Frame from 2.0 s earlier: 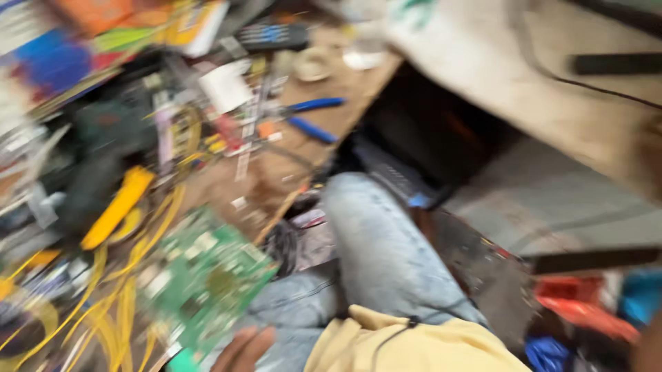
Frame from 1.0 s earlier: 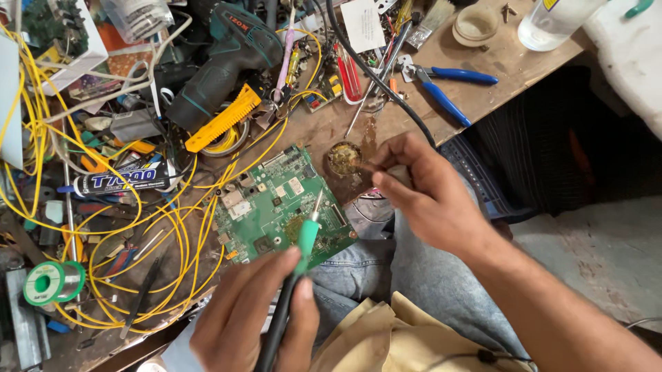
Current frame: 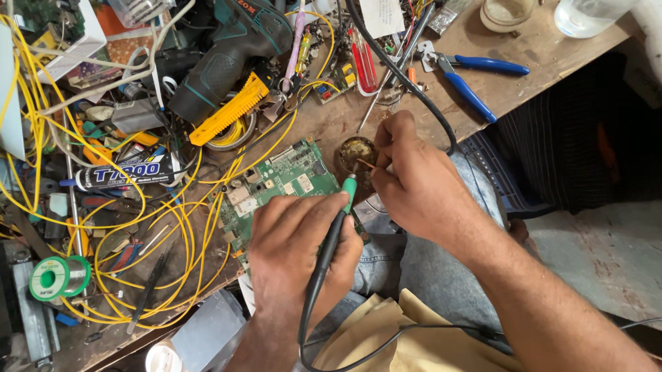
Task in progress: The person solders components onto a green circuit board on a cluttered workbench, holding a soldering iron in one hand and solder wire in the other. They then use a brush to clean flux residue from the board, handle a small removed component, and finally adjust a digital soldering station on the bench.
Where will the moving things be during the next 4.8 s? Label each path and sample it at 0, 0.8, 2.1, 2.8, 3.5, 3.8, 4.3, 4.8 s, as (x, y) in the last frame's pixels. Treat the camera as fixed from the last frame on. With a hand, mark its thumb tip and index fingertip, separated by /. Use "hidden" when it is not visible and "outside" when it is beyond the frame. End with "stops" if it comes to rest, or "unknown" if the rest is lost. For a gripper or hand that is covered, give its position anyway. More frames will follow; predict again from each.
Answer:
green and black soldering iron: (338, 221) (344, 215) (232, 339) (241, 331) (242, 322) (242, 324) (243, 319) (245, 313)
copper desoldering wick with white spool: (372, 167) (387, 160) (280, 251) (270, 246) (269, 243) (270, 244) (271, 240) (272, 235)
left hand: (345, 220)/(342, 191) (356, 212)/(346, 191) (245, 334)/(223, 315) (249, 326)/(233, 309) (249, 320)/(234, 303) (250, 320)/(234, 304) (251, 317)/(235, 301) (252, 311)/(236, 296)
right hand: (385, 171)/(389, 140) (396, 166)/(393, 152) (289, 252)/(286, 245) (277, 245)/(283, 241) (278, 243)/(281, 237) (278, 244)/(281, 238) (280, 240)/(283, 235) (280, 238)/(283, 230)

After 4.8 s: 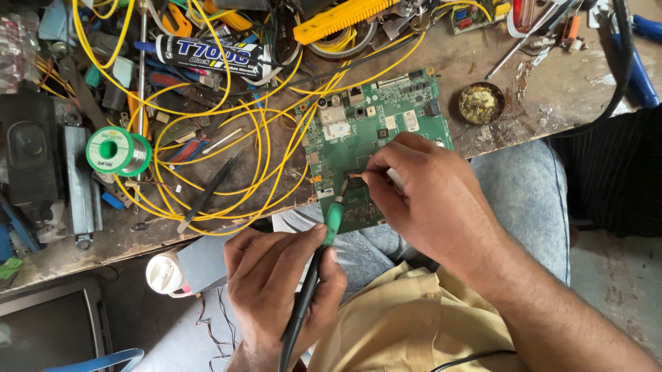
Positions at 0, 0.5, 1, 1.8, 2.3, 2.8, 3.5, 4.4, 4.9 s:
copper desoldering wick with white spool: (362, 176) (368, 173) (368, 172) (371, 179) (374, 175) (376, 175) (382, 175) (379, 180) (377, 183)
right hand: (371, 181)/(376, 173) (375, 180)/(377, 170) (376, 182)/(378, 171) (379, 189)/(381, 180) (384, 183)/(387, 173) (387, 186)/(389, 175) (390, 187)/(394, 177) (385, 189)/(391, 180) (386, 193)/(390, 183)

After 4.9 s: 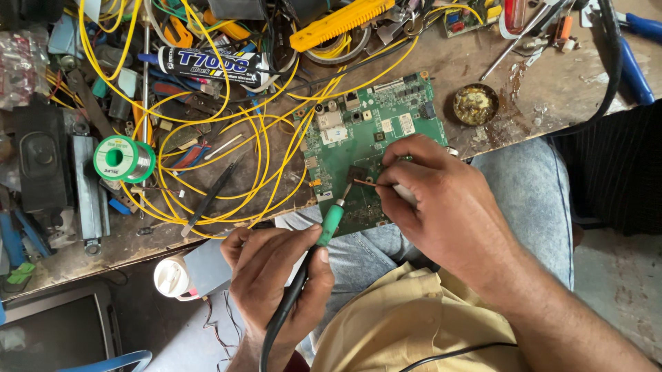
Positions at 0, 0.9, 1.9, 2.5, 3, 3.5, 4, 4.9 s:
green and black soldering iron: (314, 250) (321, 255) (310, 251) (301, 255) (309, 227) (299, 212) (321, 267) (319, 248)
copper desoldering wick with white spool: (373, 185) (380, 191) (366, 184) (359, 175) (359, 176) (380, 172) (367, 176) (367, 174)
left hand: (324, 251)/(315, 229) (330, 255)/(322, 232) (318, 252)/(309, 229) (310, 252)/(299, 231) (351, 235)/(330, 209) (334, 207)/(325, 188) (330, 262)/(318, 239) (327, 248)/(317, 222)
right hand: (382, 195)/(386, 186) (388, 201)/(392, 191) (376, 194)/(379, 187) (372, 185)/(374, 174) (372, 189)/(370, 173) (391, 182)/(394, 170) (377, 184)/(379, 173) (375, 184)/(378, 174)

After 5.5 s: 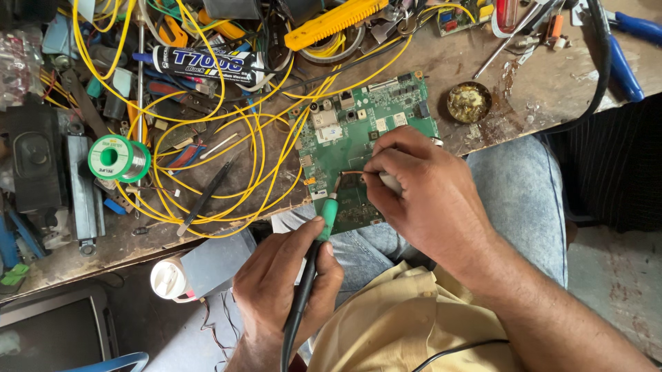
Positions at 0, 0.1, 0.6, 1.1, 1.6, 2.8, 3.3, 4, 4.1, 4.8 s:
green and black soldering iron: (317, 245) (317, 245) (322, 244) (330, 241) (306, 255) (315, 249) (312, 246) (312, 251) (313, 253) (319, 255)
left hand: (325, 245)/(314, 219) (327, 245)/(316, 219) (329, 244)/(319, 216) (338, 242)/(326, 213) (310, 254)/(301, 228) (323, 249)/(312, 225) (320, 244)/(310, 222) (319, 252)/(309, 227) (319, 253)/(309, 228) (323, 260)/(327, 234)
right hand: (369, 181)/(372, 172) (370, 181)/(374, 171) (373, 182)/(379, 172) (382, 178)/(388, 170) (364, 189)/(368, 178) (370, 186)/(375, 178) stops

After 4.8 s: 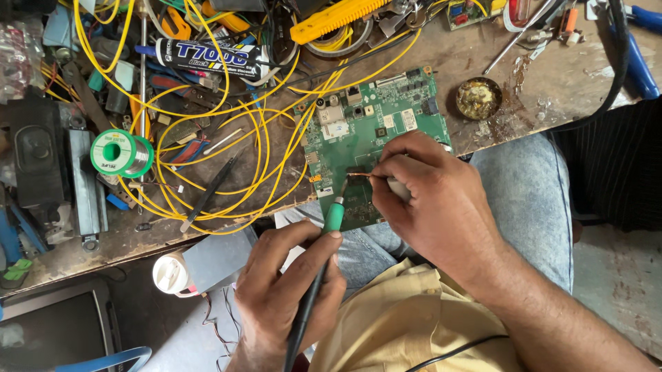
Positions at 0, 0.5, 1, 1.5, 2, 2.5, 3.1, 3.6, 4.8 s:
copper desoldering wick with white spool: (367, 175) (366, 174) (364, 173) (366, 172) (366, 168) (366, 172) (367, 177) (364, 185) (366, 193)
right hand: (377, 184)/(381, 176) (373, 183)/(381, 176) (372, 183)/(379, 176) (373, 183)/(379, 175) (372, 176)/(378, 170) (376, 182)/(380, 172) (378, 193)/(382, 181) (376, 203)/(385, 192) (376, 208)/(380, 197)

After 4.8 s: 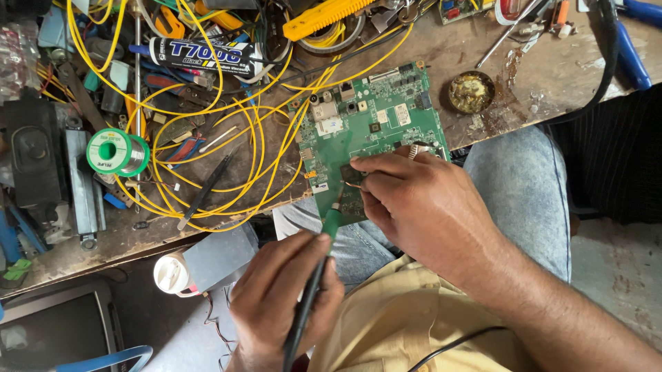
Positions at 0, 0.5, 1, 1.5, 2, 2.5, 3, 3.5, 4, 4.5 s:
green and black soldering iron: (321, 258) (314, 253) (316, 254) (316, 256) (319, 253) (317, 250) (312, 242) (312, 239) stops
copper desoldering wick with white spool: (359, 187) (361, 186) (361, 185) (360, 186) (361, 185) (359, 181) (356, 175) (355, 173) stops
left hand: (326, 260)/(319, 237) (321, 253)/(308, 231) (322, 252)/(311, 231) (322, 255)/(310, 235) (325, 252)/(314, 231) (322, 249)/(311, 228) (320, 242)/(308, 222) (320, 239)/(306, 217) (320, 237)/(307, 214) (322, 234)/(308, 213)
right hand: (369, 203)/(373, 191) (368, 201)/(371, 190) (367, 199)/(371, 188) (368, 201)/(373, 192) (369, 202)/(376, 190) (366, 197)/(372, 188) (363, 189)/(368, 182) (360, 186)/(366, 176) (360, 180)/(366, 172) (362, 181)/(368, 171)

